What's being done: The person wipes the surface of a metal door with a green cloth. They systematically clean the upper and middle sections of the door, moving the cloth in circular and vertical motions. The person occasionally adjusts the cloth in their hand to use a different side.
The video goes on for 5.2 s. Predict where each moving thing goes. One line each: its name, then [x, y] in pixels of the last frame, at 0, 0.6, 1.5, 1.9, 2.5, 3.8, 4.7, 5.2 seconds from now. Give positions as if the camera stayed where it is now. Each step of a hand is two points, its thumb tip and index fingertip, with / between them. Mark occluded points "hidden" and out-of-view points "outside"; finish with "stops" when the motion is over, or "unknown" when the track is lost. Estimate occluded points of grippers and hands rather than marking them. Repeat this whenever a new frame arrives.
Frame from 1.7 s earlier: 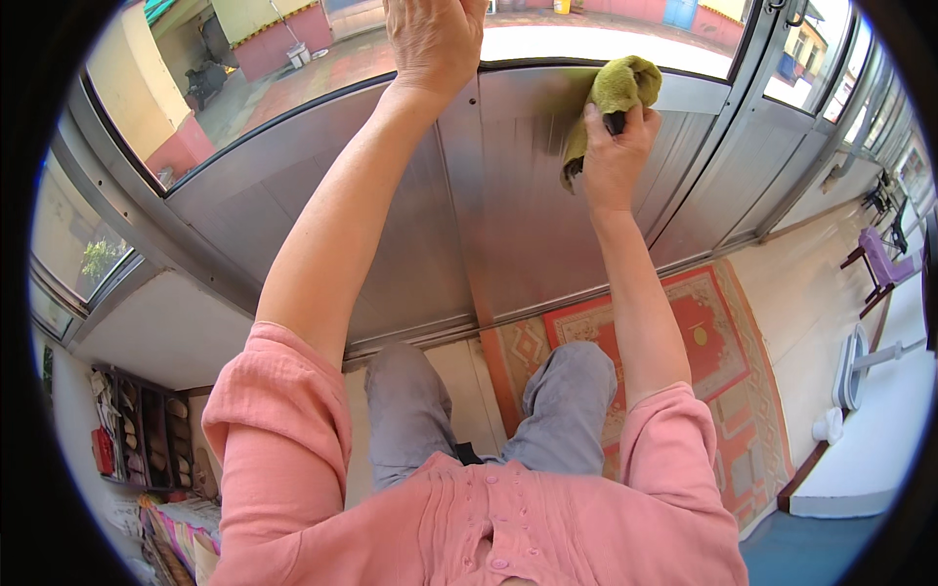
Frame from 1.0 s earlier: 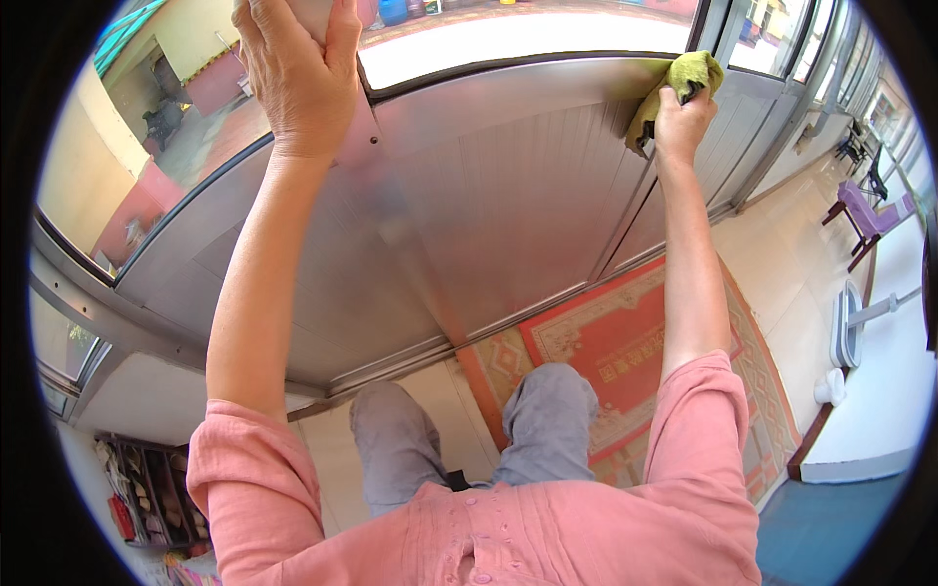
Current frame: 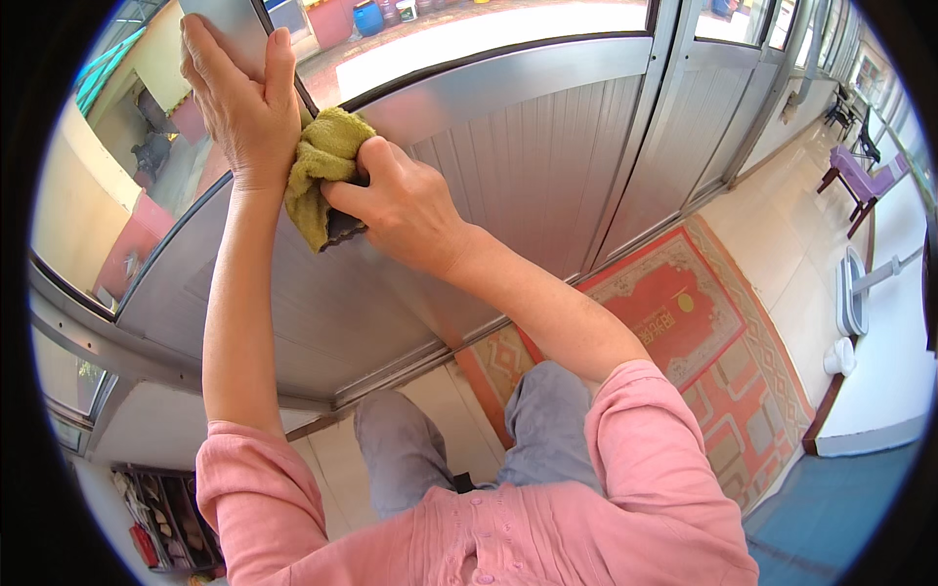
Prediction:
green and gray cleaning cloth: [325, 173] [605, 106] [632, 156] [623, 160] [665, 74] [667, 39] [543, 102] [503, 146]
left hand: [294, 28]/[196, 22] [291, 30]/[195, 27] [291, 31]/[195, 25] [274, 43]/[186, 35] [280, 35]/[187, 31] [281, 38]/[193, 22] [289, 33]/[195, 24] [299, 32]/[198, 23]
right hand: [378, 186]/[348, 175] [589, 102]/[614, 91] [631, 143]/[637, 136] [618, 162]/[628, 158] [670, 62]/[669, 58] [667, 30]/[678, 15] [525, 118]/[541, 79] [514, 181]/[495, 146]

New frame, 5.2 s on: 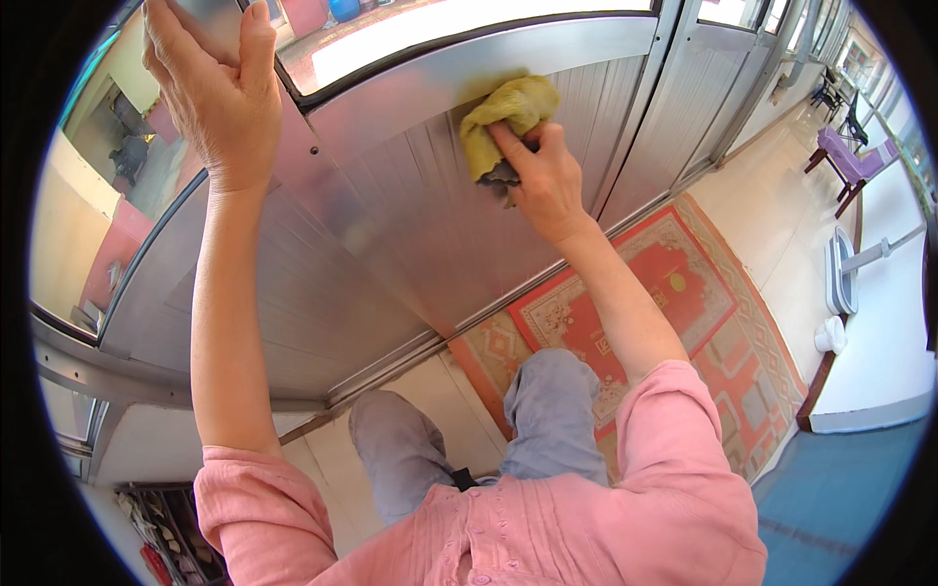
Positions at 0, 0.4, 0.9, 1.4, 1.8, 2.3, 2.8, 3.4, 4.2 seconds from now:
green and gray cleaning cloth: [506, 125] [551, 121] [580, 156] [595, 76] [605, 161] [610, 138] [619, 135] [440, 164] [594, 204]
left hand: outside outside [271, 7]/[193, 1] [278, 2]/outside outside/[207, 13] [248, 1]/[176, 5] [211, 31]/[194, 66] [244, 14]/[213, 34] [168, 50]/[146, 64]
right hand: [516, 161]/[498, 124] [530, 143]/[545, 119] [562, 174]/[577, 154] [576, 95]/[595, 79] [603, 154]/[612, 150] [595, 137]/[611, 124] [600, 146]/[621, 134] [434, 215]/[438, 168] [607, 199]/[606, 196]

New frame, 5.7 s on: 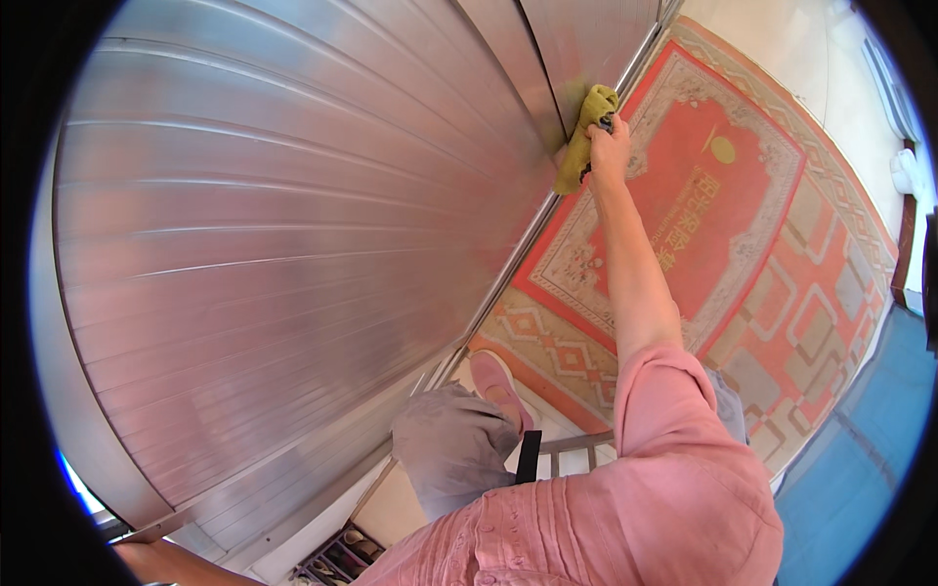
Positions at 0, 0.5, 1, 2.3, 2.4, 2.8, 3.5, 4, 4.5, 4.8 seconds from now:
green and gray cleaning cloth: [588, 132] outside [278, 429] [449, 418] [365, 425] [355, 315] [425, 238] [442, 258] [463, 298] [413, 325]
right hand: [588, 125]/[597, 113] outside [322, 436]/[297, 443] [460, 421]/[443, 369] [478, 411]/[469, 350] [504, 435]/[497, 397] [549, 443]/[550, 430] [559, 452]/[549, 432] [564, 445]/[554, 425] [526, 428]/[515, 414]

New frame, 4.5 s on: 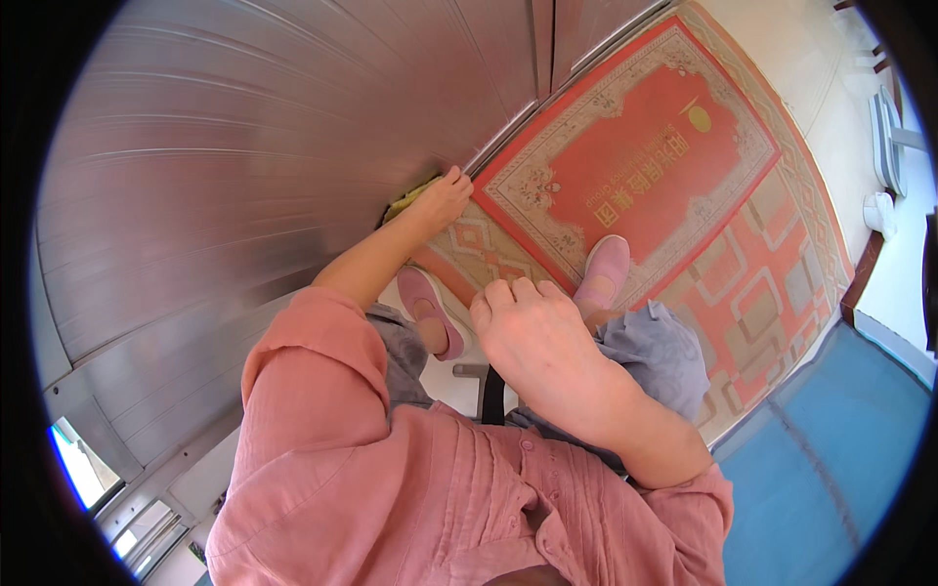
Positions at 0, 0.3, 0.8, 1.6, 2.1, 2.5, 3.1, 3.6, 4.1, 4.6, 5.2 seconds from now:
green and gray cleaning cloth: [413, 198] [363, 195] [338, 284] [378, 371] [239, 451] [154, 455] [152, 447] [146, 440] [140, 453] [105, 491] [131, 446]
left hand: [455, 203]/[458, 193] [407, 186]/[422, 164] [260, 263]/[237, 191] [378, 339]/[360, 311] [219, 453]/[202, 426] [144, 437]/[132, 451] [136, 436]/[130, 455] [140, 439]/[130, 454] [135, 456]/[130, 466] unknown
right hand: [509, 341]/[500, 316] [469, 315]/[459, 297] [416, 278]/[399, 248] [352, 368]/[346, 348] [307, 491]/[281, 473] [330, 422]/[317, 407] [298, 350]/[288, 336] [373, 285]/[366, 274] [413, 263]/[405, 253] [431, 252]/[424, 241] [424, 261]/[418, 250]

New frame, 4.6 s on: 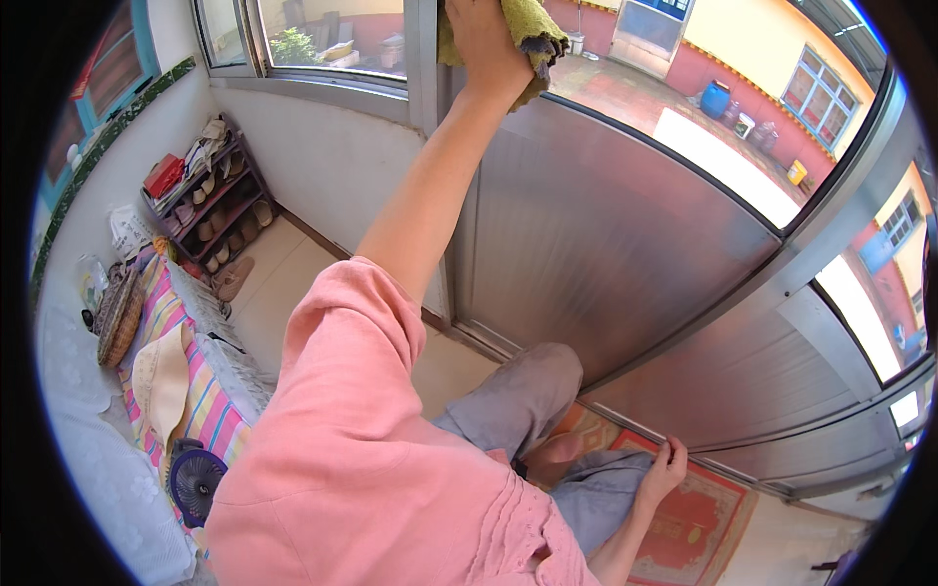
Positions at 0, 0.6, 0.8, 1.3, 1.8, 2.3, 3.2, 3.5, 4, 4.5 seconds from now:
green and gray cleaning cloth: [520, 35] [576, 163] [702, 246] [502, 147] [725, 242] [721, 253] [683, 249] [691, 257] [701, 262] [709, 257]
left hand: [530, 13]/outside [595, 165]/[586, 127] [704, 253]/[727, 236] [514, 143]/[505, 108] [724, 240]/[760, 228] [713, 246]/[747, 242] [675, 228]/[713, 219] [681, 235]/[718, 227] [697, 241]/[735, 236] [703, 233]/[739, 221]
right hand: [667, 445]/[668, 439] [663, 443]/[665, 438] [662, 444]/[665, 438] [663, 448]/[666, 443] [661, 447]/[664, 443] [661, 454]/[665, 449] [662, 457]/[665, 453] [663, 458]/[667, 455] [664, 458]/[668, 455] [666, 466]/[669, 462]

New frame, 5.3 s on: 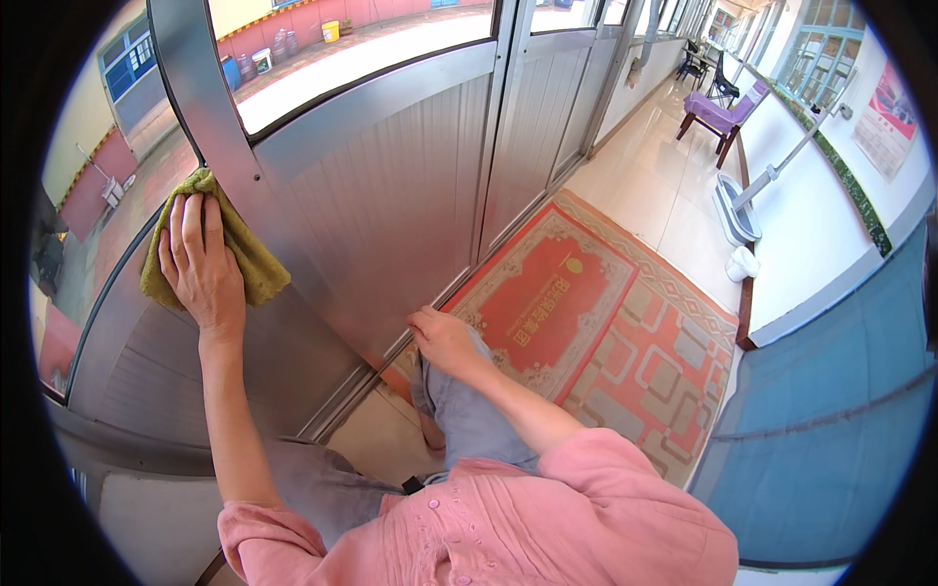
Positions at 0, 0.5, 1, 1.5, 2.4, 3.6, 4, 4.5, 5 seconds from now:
green and gray cleaning cloth: [214, 243] [146, 369] [150, 340] [105, 489] [94, 474] [242, 479] [289, 460] [269, 458] [264, 459]
left hand: [199, 243]/[202, 196] [128, 373]/[108, 352] [141, 336]/[130, 316] unknown
right hand: [415, 327]/[413, 323] [378, 342]/[375, 338] [356, 359]/[352, 356] [364, 345]/[360, 341] [334, 363]/[332, 358] [276, 442]/[262, 427] [275, 450]/[263, 434] [312, 396]/[303, 389] [278, 342]/[269, 344]

